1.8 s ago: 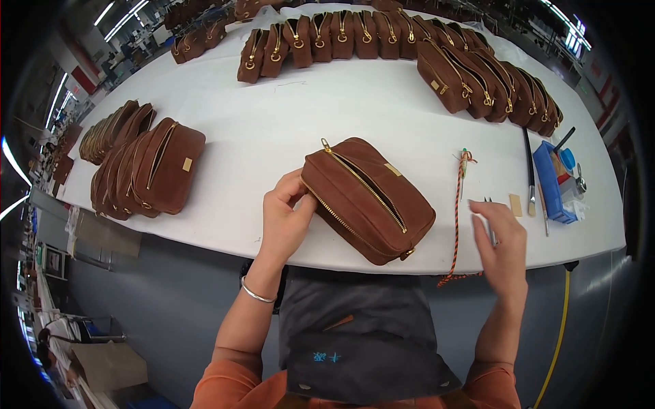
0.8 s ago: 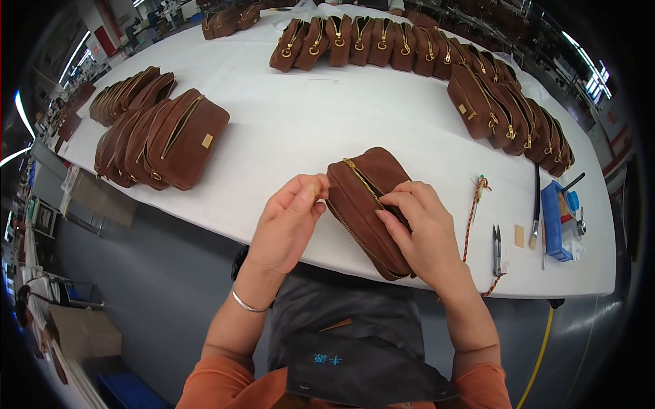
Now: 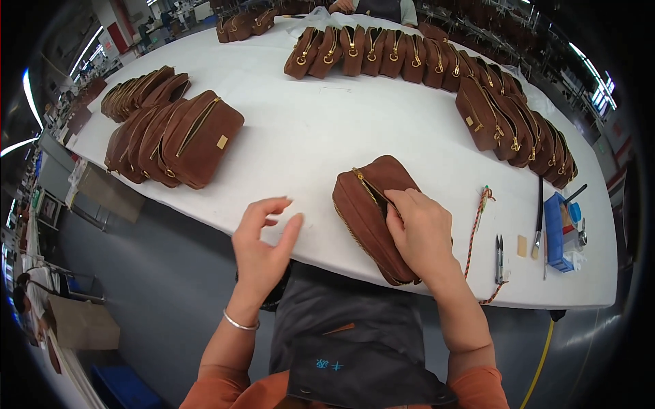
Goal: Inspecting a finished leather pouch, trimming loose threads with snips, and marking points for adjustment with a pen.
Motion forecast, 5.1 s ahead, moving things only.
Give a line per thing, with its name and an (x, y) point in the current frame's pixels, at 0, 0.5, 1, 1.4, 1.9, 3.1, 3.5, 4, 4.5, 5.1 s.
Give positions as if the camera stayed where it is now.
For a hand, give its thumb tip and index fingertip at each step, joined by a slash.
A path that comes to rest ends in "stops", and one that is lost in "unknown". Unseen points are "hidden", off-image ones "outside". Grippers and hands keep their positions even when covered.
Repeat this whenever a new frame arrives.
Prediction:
brown leather zip pouch: (377, 215) (390, 217) (392, 231) (407, 227) (404, 228) (405, 231) (406, 231) (409, 231) (407, 230) (407, 241)
left hand: (298, 218)/(288, 205) (358, 199)/(353, 182) (373, 228)/(372, 219) (369, 223)/(370, 210) (377, 229)/(380, 212) (369, 231)/(375, 216) (371, 233)/(379, 219) (371, 236)/(380, 221) (369, 229)/(373, 213) (325, 247)/(351, 204)
right hand: (393, 209)/(393, 197) (396, 219)/(398, 205) (405, 197)/(413, 199) (388, 245)/(389, 234) (389, 229)/(384, 228) (388, 231)/(383, 232) (392, 229)/(386, 233) (392, 229)/(391, 235) (386, 235)/(386, 236) (522, 276)/(524, 274)

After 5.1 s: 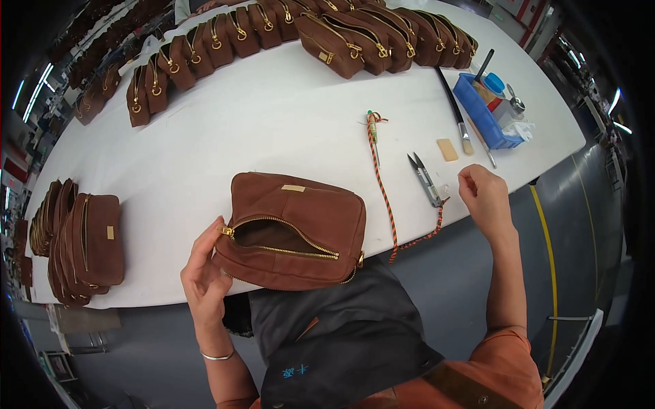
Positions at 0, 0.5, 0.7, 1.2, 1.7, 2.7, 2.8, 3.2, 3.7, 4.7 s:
brown leather zip pouch: (292, 231) (294, 231) (293, 230) (288, 235) (281, 232) (281, 232) (281, 232) (281, 232) (291, 229) (273, 218)
left hand: (224, 280)/(221, 227) (242, 267)/(224, 227) (240, 265)/(224, 227) (229, 261)/(211, 229) (263, 340)/(257, 324) (229, 309)/(233, 312) (226, 304)/(232, 310) (193, 307)/(202, 320) (244, 236)/(223, 218) (236, 250)/(199, 229)
right hand: (464, 181)/(466, 178) (453, 199)/(452, 197) (450, 197)/(451, 195) (447, 177)/(450, 178) (272, 339)/(275, 344) (271, 317)/(267, 322) (276, 318)/(274, 323) (302, 311)/(312, 317) (346, 312)/(347, 313) (330, 217)/(332, 185)

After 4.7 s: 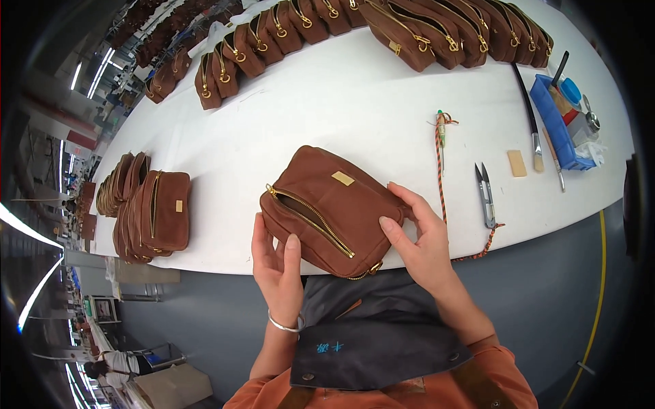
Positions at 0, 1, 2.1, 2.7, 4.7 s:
brown leather zip pouch: (333, 212) (319, 227) (339, 216) (367, 198) hidden
black-lined trash bin: (289, 284) (289, 284) (289, 284) (289, 284) (315, 293)
left hand: (291, 238)/(261, 214) (283, 221)/(298, 183) (373, 221)/(370, 182) (371, 184)/(396, 189) (336, 298)/(336, 294)
right hand: (384, 221)/(393, 188) (370, 249)/(383, 186) (406, 218)/(401, 164) (419, 183)/(400, 156) unknown

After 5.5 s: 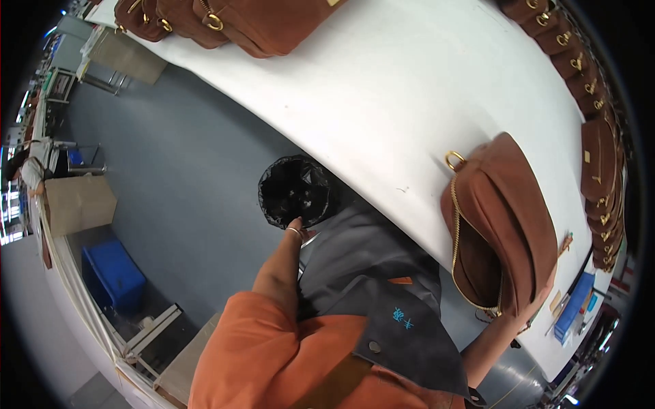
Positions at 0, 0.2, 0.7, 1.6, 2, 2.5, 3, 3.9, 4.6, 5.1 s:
brown leather zip pouch: (501, 225) (508, 230) (490, 217) (548, 240) (548, 239) (559, 250) (556, 240) (551, 207) stops
black-lined trash bin: (296, 191) (320, 190) (363, 232) stops
left hand: (302, 214)/(306, 219) (325, 208)/(327, 211) (330, 178)/(343, 178) (553, 248)/(550, 219) (556, 227)/(555, 220) (561, 257)/(556, 237) (551, 240)/(549, 226) (551, 224)/(546, 213) (546, 231)/(544, 234) (550, 232)/(547, 229)
right hand: (541, 263)/(548, 241) (552, 270)/(554, 246) (545, 254)/(547, 230) (559, 260)/(575, 247) (559, 257)/(567, 248) (557, 262)/(572, 263) (557, 261)/(569, 256) (547, 301)/(555, 297) (539, 260)/(546, 259) (551, 277)/(552, 279)

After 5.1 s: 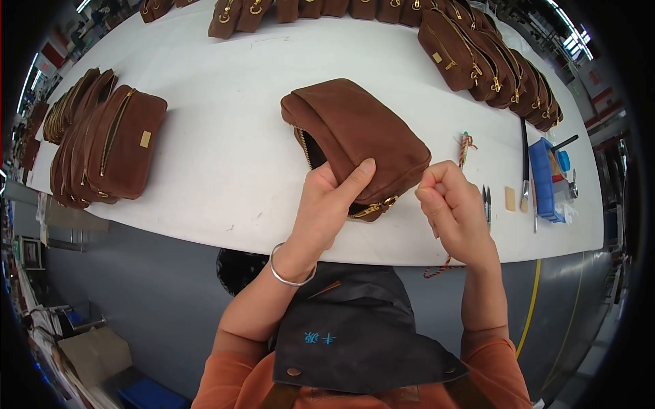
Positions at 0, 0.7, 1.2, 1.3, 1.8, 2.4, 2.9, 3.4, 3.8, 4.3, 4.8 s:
left hand: (369, 162)/(380, 159) (330, 137)/(350, 131) (328, 132)/(350, 142) (335, 139)/(352, 150) (338, 169)/(292, 136) (185, 182)/(185, 194) (337, 175)/(333, 162) (347, 182)/(339, 194) (376, 193)/(361, 193) (360, 188)/(354, 192) (346, 185)/(344, 189)
right hand: (419, 191)/(426, 191) (476, 223)/(476, 227) (244, 307)/(244, 299) (237, 315)/(230, 309) (256, 318)/(252, 316) (267, 310)/(266, 307) (287, 308)/(287, 301) (391, 229)/(390, 218) (409, 171)/(414, 144) (407, 171)/(414, 144) (406, 185)/(418, 163)

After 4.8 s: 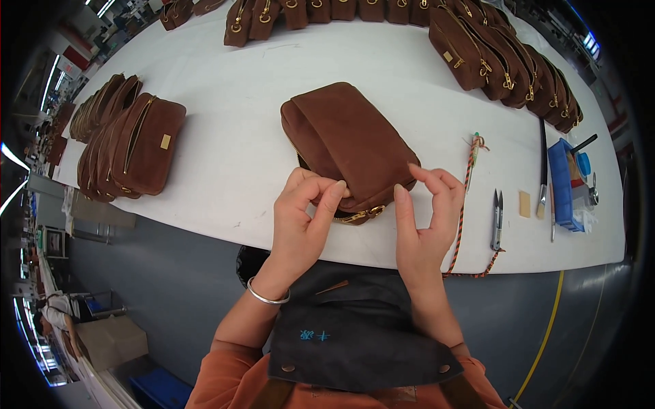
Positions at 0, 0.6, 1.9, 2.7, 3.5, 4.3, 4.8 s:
left hand: (342, 187)/(342, 191) (345, 191)/(347, 192) (363, 204)/(369, 195) (249, 217)/(246, 218) (361, 215)/(354, 202) (251, 255)/(242, 254) (362, 210)/(348, 168)
right hand: (402, 188)/(415, 165) (364, 202)/(373, 197) (386, 195)/(380, 202) (500, 198)/(489, 199) (435, 212)/(436, 217) (432, 182)/(439, 156) (431, 168)/(434, 131)

